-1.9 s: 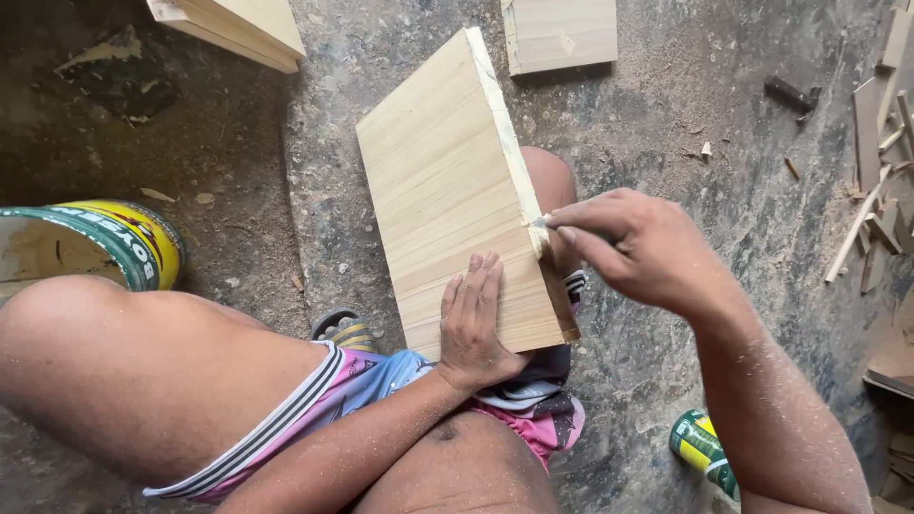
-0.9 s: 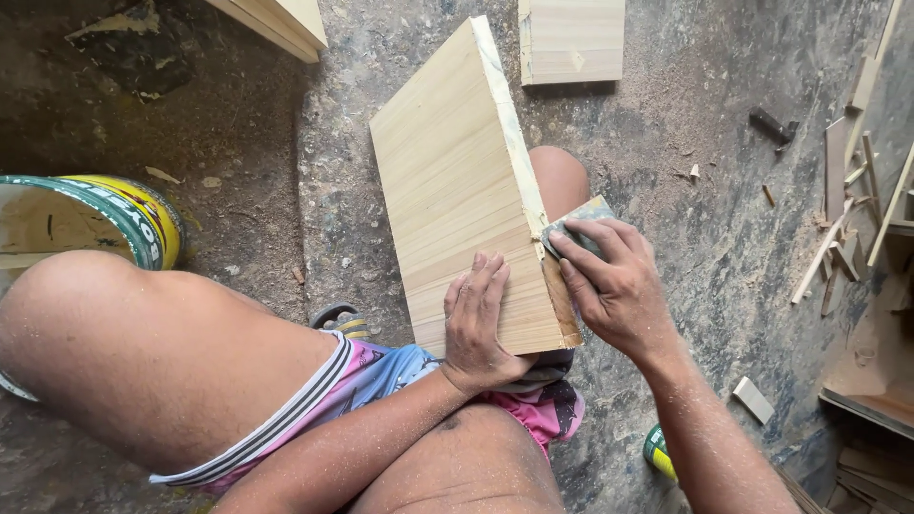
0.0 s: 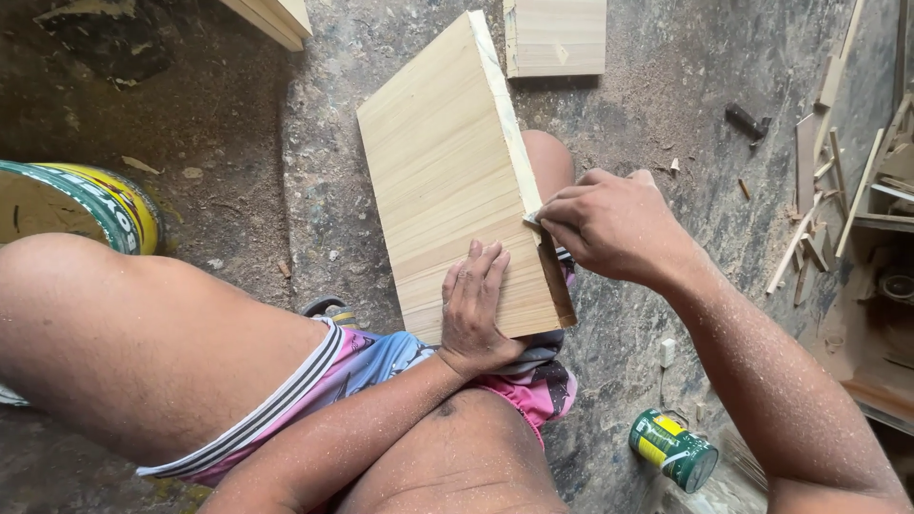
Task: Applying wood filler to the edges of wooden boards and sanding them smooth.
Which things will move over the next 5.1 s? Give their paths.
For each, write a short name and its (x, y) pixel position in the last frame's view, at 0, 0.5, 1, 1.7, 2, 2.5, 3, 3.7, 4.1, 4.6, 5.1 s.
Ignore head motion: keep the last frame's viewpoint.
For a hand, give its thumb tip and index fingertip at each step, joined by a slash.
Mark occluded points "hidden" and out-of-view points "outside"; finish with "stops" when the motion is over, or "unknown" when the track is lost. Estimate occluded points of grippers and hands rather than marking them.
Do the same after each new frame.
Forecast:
light wooden board: (457, 186) (455, 181) (455, 178) (475, 178) (505, 164) (479, 199) (470, 213) (470, 208) stops
flat metal putty scraper: (546, 216) (570, 250) (618, 302) (696, 234) (628, 194) (605, 163) (560, 130) (474, 80) (540, 66) (528, 25) (526, 28)
left hand: (527, 322)/(509, 254) (528, 321)/(508, 252) (526, 327)/(503, 252) (545, 314)/(494, 237) (527, 241)/(481, 156) (478, 130)/(383, 73) (466, 165)/(446, 22) (471, 149)/(457, 52) (470, 146)/(454, 57) (473, 145)/(455, 59) (463, 144)/(447, 62)
right hand: (552, 222)/(553, 229) (561, 277)/(560, 276) (576, 351)/(569, 328) (707, 279)/(697, 247) (645, 210)/(633, 183) (630, 166)/(613, 143) (605, 124)/(574, 84) (485, 118)/(459, 67) (517, 110)/(498, 79) (511, 97)/(490, 87) (495, 100)/(481, 84)

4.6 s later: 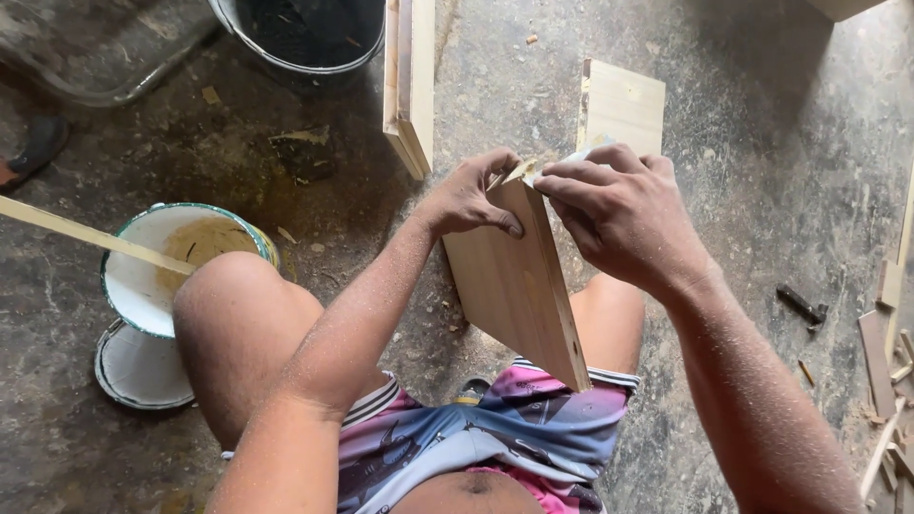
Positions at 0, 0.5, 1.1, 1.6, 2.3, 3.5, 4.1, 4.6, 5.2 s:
flat metal putty scraper: (574, 160) (573, 161) (620, 169) (590, 151) (541, 176) (593, 203) (558, 174) (605, 258) (549, 220)
right hand: (558, 198)/(546, 192) (548, 197)/(540, 189) (563, 211)/(557, 190) (544, 206)/(528, 187) (539, 195)/(532, 188) (555, 261)/(533, 241) (535, 212)/(527, 192) (561, 320)/(547, 287) (554, 257)/(536, 231)

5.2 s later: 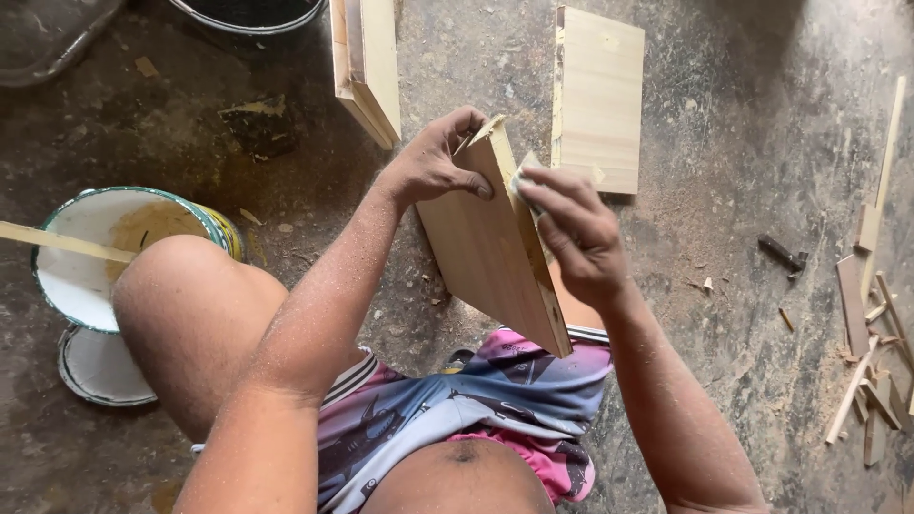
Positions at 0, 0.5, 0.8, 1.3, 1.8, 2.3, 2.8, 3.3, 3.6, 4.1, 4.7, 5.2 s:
light wooden board: (490, 243) (485, 237) (484, 239) (484, 240) (483, 240) (477, 236) (479, 236) (474, 235) (477, 236) (472, 235) (468, 235) (457, 221)
flat metal putty scraper: (531, 177) (571, 120) (594, 198) (600, 232) (590, 195) (606, 285) (577, 285) (619, 311) (620, 285) (633, 306) (622, 309) (589, 266)
left hand: (496, 194)/(492, 138) (494, 194)/(496, 137) (495, 196)/(490, 141) (495, 196)/(492, 141) (490, 197)/(490, 143) (490, 197)/(491, 139) (489, 200)/(490, 143) (489, 199)/(489, 144) (493, 200)/(495, 142) (487, 201)/(487, 144) (480, 199)/(477, 145) (515, 249)/(424, 145)
right hand: (538, 217)/(518, 189) (534, 171)/(522, 152) (546, 264)/(526, 230) (551, 283)/(540, 257) (546, 249)/(536, 224) (562, 350)/(547, 313) (587, 330)/(571, 304) (573, 361)/(566, 332) (574, 341)/(561, 307) (591, 357)/(575, 333) (588, 370)/(573, 342) (623, 263)/(607, 237)

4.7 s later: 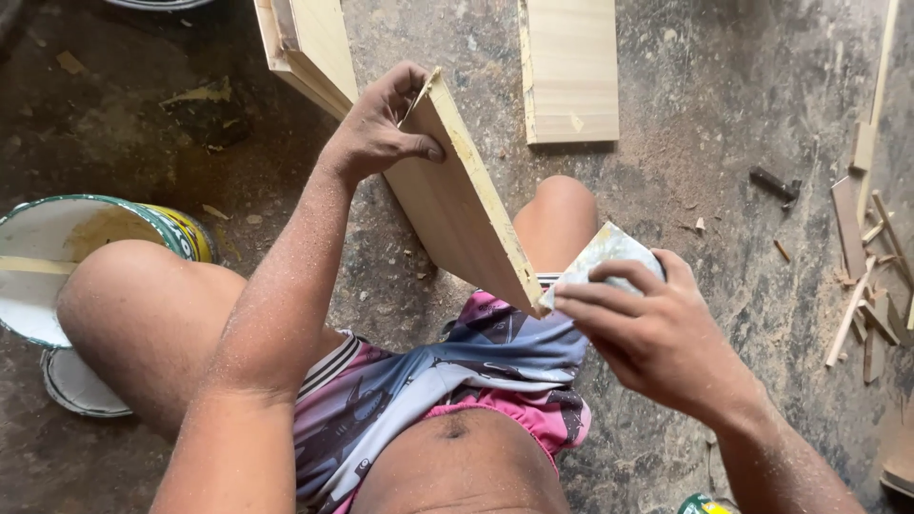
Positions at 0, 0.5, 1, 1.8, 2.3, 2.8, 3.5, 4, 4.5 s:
light wooden board: (457, 200) (445, 189) (461, 204) (502, 159) stops
flat metal putty scraper: (603, 263) (569, 220) (602, 238) (672, 234) (149, 96) (131, 95) (117, 88) (109, 83) (56, 81)
long wooden stick with green marks: (34, 266) (34, 266) (34, 266) (34, 266) outside (22, 307) outside (56, 282) outside
left hand: (445, 160)/(435, 101) (482, 210)/(371, 107) (530, 289)/(496, 219) (96, 356)/(51, 336) (27, 184)/(5, 185) outside (2, 236)/(26, 221) (23, 232)/(42, 213) outside
right hand: (572, 329)/(554, 302) (604, 213)/(586, 186) (624, 239)/(610, 201) (675, 193)/(649, 152) (153, 97)/(159, 85) (128, 104)/(131, 70) (118, 100)/(116, 65) (111, 98)/(106, 64) (57, 65)/(31, 47)

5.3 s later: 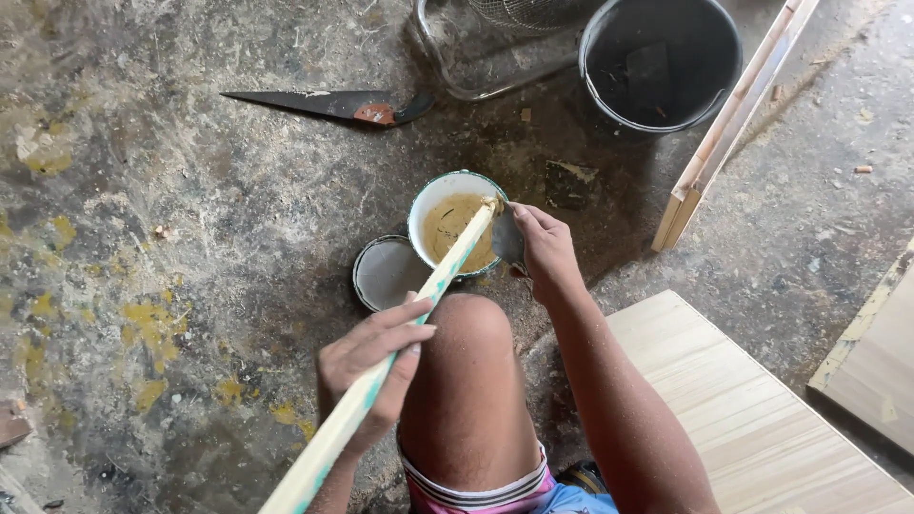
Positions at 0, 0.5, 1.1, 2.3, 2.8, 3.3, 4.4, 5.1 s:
light wooden board: (735, 421) (735, 421) (735, 421) (735, 421) (735, 421) (644, 428) (652, 359) (654, 365)
flat metal putty scraper: (507, 236) (508, 238) (502, 247) (476, 239) (559, 257) outside (788, 491) outside
long wooden stick with green marks: (388, 357) (421, 363) (425, 362) (403, 321) (385, 241) (647, 378) stops
left hand: (414, 350)/(431, 338) (451, 350)/(463, 333) (441, 326)/(456, 309) (344, 322)/(348, 295) (408, 234)/(380, 222) outside/(687, 490) outside/(708, 435) (696, 513)/(704, 434)
right hand: (524, 209)/(504, 207) (524, 210)/(507, 210) (513, 216)/(493, 221) (506, 208)/(481, 213) (585, 233)/(564, 227) outside outside/(784, 490) outside

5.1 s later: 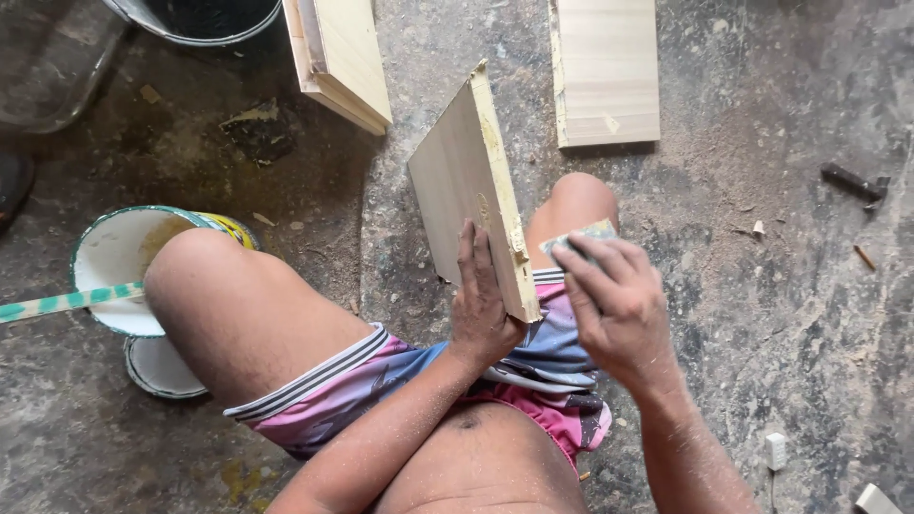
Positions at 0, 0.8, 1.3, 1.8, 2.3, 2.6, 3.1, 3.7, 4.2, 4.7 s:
light wooden board: (470, 193) (475, 192) (479, 190) (471, 183) (480, 188) (475, 186) (476, 193) (393, 183) (553, 245) (536, 234)
flat metal putty scraper: (578, 240) (587, 241) (600, 287) (555, 275) (610, 265) (595, 261) (608, 328) (756, 300) (735, 243) (664, 219)
left hand: (528, 288)/(484, 228) (536, 287)/(479, 234) (524, 291)/(480, 237) (533, 291)/(477, 229) (532, 288)/(479, 232) (533, 286)/(482, 232) (532, 289)/(477, 239) (346, 282)/(344, 259) (381, 253)/(396, 231) (430, 256)/(436, 257)
right hand: (568, 275)/(554, 249) (541, 301)/(535, 275) (568, 347)/(549, 317) (544, 333)/(530, 300) (578, 315)/(567, 289) (547, 315)/(541, 287) (575, 391)/(553, 354) (819, 311)/(792, 262) (733, 277)/(712, 246) (694, 211)/(669, 208)

